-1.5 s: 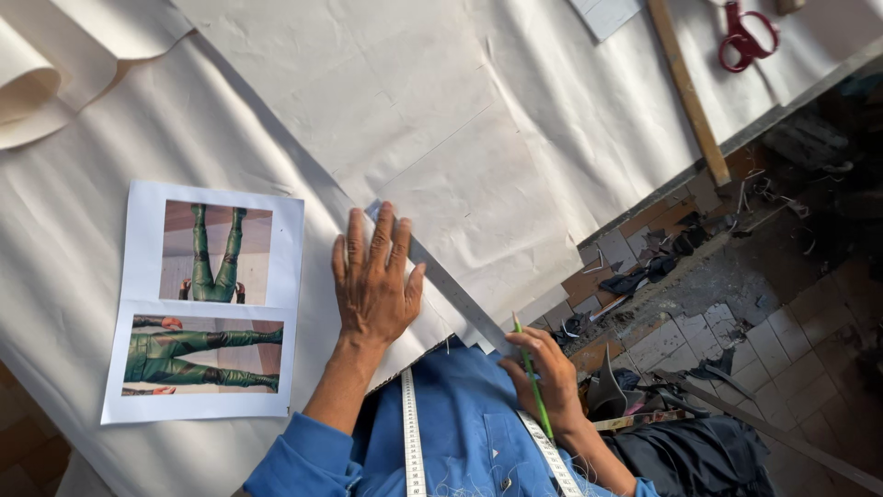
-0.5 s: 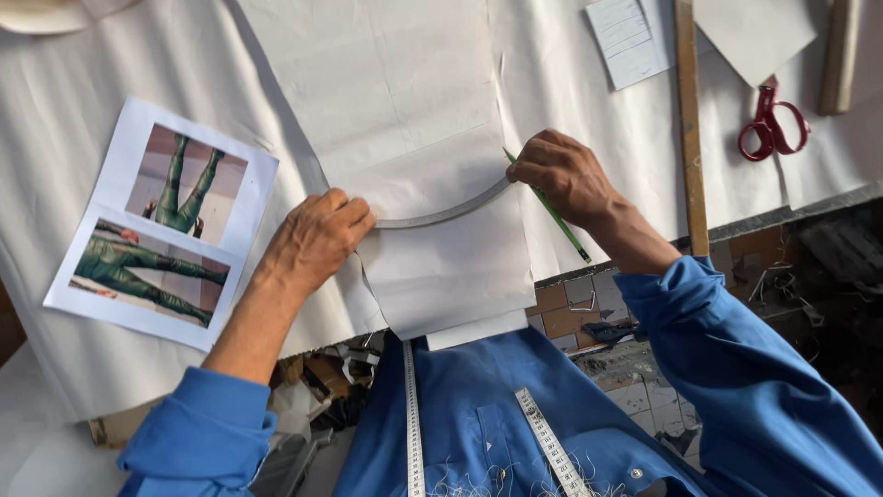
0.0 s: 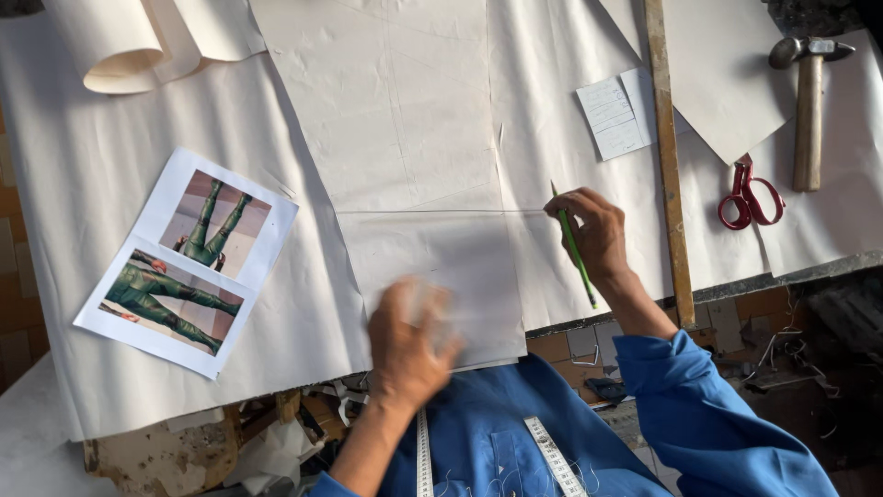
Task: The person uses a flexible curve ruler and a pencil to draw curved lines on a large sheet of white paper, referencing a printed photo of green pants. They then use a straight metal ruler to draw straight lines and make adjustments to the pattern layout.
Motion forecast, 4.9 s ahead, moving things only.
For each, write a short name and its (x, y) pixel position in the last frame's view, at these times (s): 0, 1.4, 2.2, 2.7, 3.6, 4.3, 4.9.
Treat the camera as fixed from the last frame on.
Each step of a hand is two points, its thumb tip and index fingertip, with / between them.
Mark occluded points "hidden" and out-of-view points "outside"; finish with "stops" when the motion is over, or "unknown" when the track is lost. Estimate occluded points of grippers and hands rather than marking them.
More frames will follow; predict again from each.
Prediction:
flexible metal ruler: (448, 211) (595, 98) (539, 112) (474, 184) (459, 179) (451, 175) (445, 187)
green pencil: (574, 248) (714, 194) (648, 192) stops
right hand: (555, 207)/(547, 205) (663, 157)/(678, 149) (623, 170)/(620, 167) (553, 243)/(546, 228) (544, 192)/(556, 191) (538, 195)/(550, 198) (534, 199)/(545, 197)

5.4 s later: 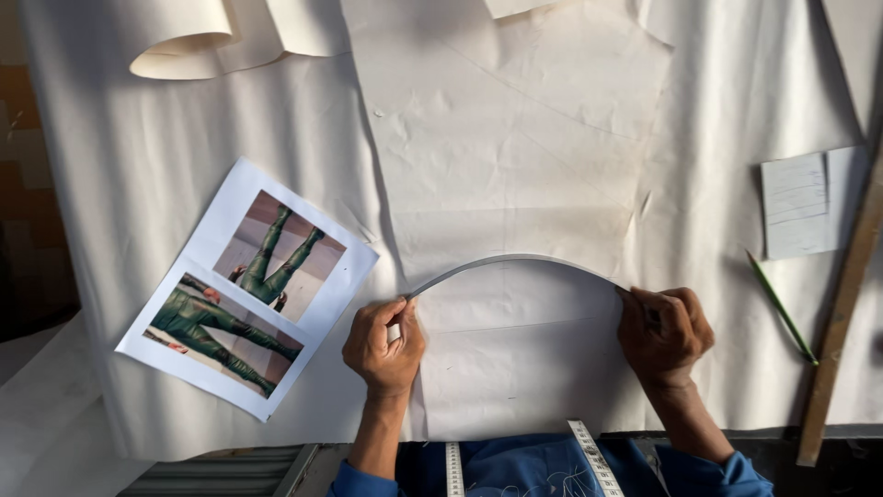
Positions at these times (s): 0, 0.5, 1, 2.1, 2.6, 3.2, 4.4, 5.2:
flexible metal ruler: (513, 257) (511, 256) (524, 261) (522, 261) (509, 267) (514, 260) (522, 281) (527, 265)
left hand: (409, 298)/(401, 301) (403, 303)/(399, 302) (409, 306)/(404, 312) (410, 313)/(407, 319) (399, 321)/(396, 322) (407, 307)/(407, 307) (402, 314)/(402, 315) (404, 329)/(408, 336)
right hand: (623, 287)/(640, 294) (624, 288)/(641, 303) (631, 297)/(645, 303) (638, 292)/(643, 297) (634, 293)/(634, 301) (635, 291)/(637, 293) (631, 323)/(632, 328) (663, 285)/(662, 291)

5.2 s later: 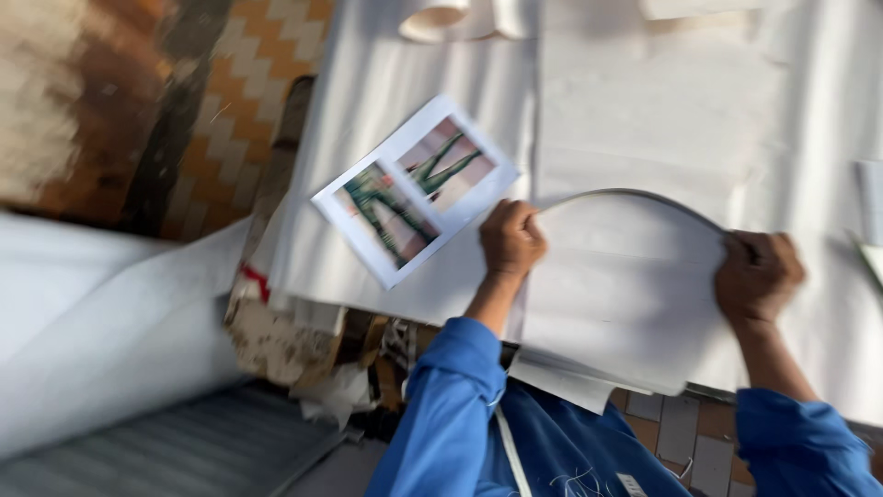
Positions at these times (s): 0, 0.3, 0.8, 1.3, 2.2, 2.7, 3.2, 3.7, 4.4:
flexible metal ruler: (635, 193) (644, 187) (650, 185) (651, 185) (646, 183) (639, 170) (673, 211) (671, 190) (660, 203)
left hand: (526, 218)/(531, 219) (536, 211)/(536, 211) (537, 208)/(537, 207) (538, 209)/(536, 208) (533, 207)/(533, 206) (665, 202)/(672, 203) (648, 185)/(657, 188) (540, 210)/(544, 211) (538, 223)/(545, 228)
right hand: (736, 249)/(735, 253) (762, 258)/(758, 262) (773, 259)/(766, 264) (776, 258)/(769, 264) (768, 251)/(764, 258) (745, 230)/(742, 225) (782, 270)/(788, 260) (767, 252)/(769, 254) (758, 260)/(758, 261)

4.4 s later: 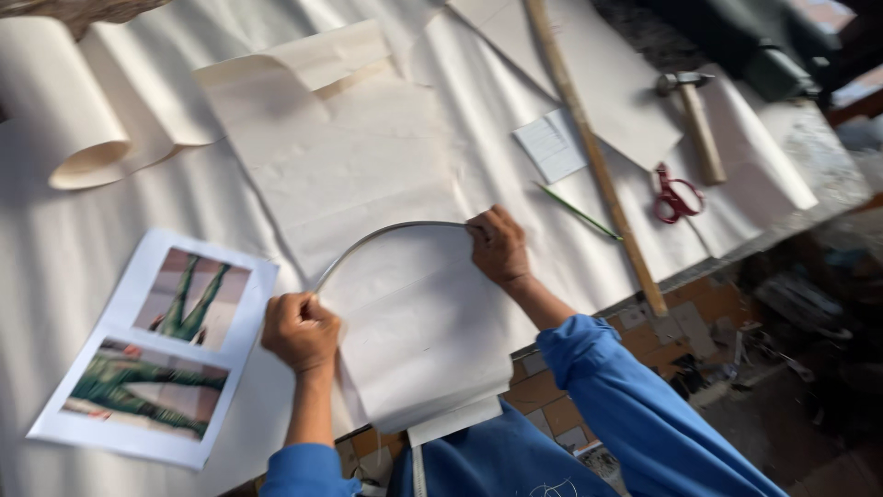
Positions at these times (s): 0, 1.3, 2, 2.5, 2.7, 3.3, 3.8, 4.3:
left hand: (308, 302)/(313, 303) (303, 303)/(302, 302) (291, 304)/(292, 305) (290, 301)/(298, 301) (299, 287)/(303, 294) (296, 304)/(299, 305) stops

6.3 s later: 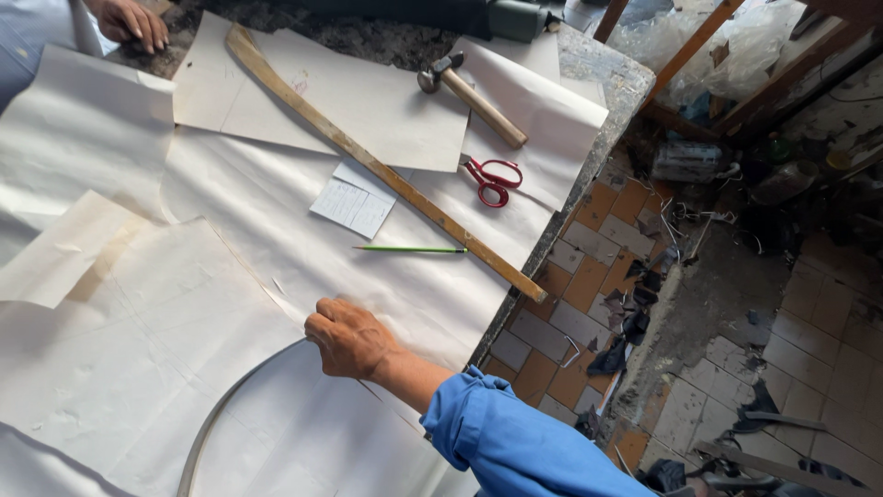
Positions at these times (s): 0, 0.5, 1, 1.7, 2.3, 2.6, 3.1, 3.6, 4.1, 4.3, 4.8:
flexible metal ruler: (232, 389) (207, 402) (202, 405) (209, 432) (215, 422) (214, 423) (208, 433) (208, 430) (212, 456) (204, 433) (207, 429)
right hand: (315, 334)/(314, 336) (298, 336)/(303, 336) (301, 333)/(302, 334) (301, 348)/(304, 352) (310, 349)/(313, 353) (309, 350)/(312, 354) (307, 354)/(309, 359) (310, 353)/(314, 358) (307, 361)/(310, 369) (298, 360)/(299, 367) (309, 352)/(310, 354)

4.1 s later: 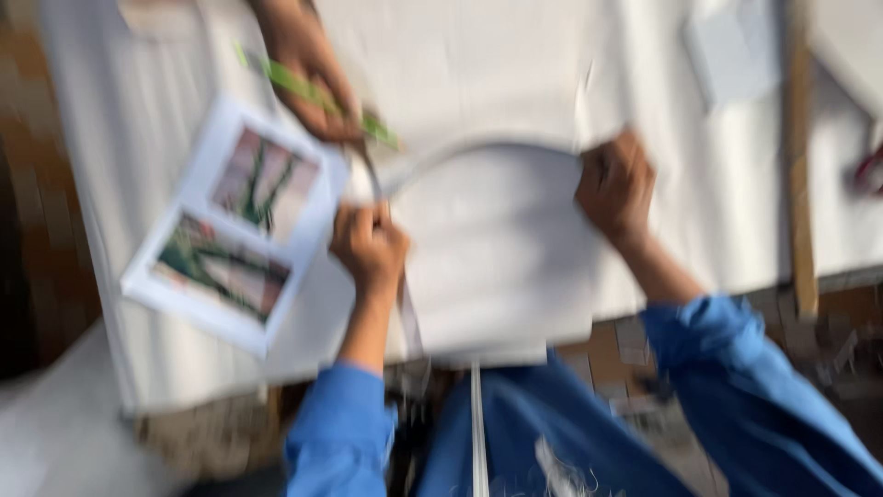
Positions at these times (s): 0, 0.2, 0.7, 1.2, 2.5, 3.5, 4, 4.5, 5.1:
flexible metal ruler: (472, 145) (484, 121) (483, 119) (494, 119) (481, 120) (477, 125) (477, 125) (475, 120) (476, 129)
left hand: (376, 205)/(381, 216) (374, 200)/(378, 198) (381, 191)/(384, 187) (381, 188)/(389, 187) (379, 191)/(386, 187) (379, 196)/(382, 192) (379, 197)/(381, 195) (369, 193)/(374, 190) (373, 197)/(379, 195)
right hand: (596, 145)/(597, 156) (590, 137)/(590, 144) (601, 139)/(605, 141) (605, 138)/(609, 142) (602, 138)/(606, 145) (597, 141)/(599, 151) (596, 141)/(598, 150) (590, 139)/(590, 144) (587, 147)/(591, 148)

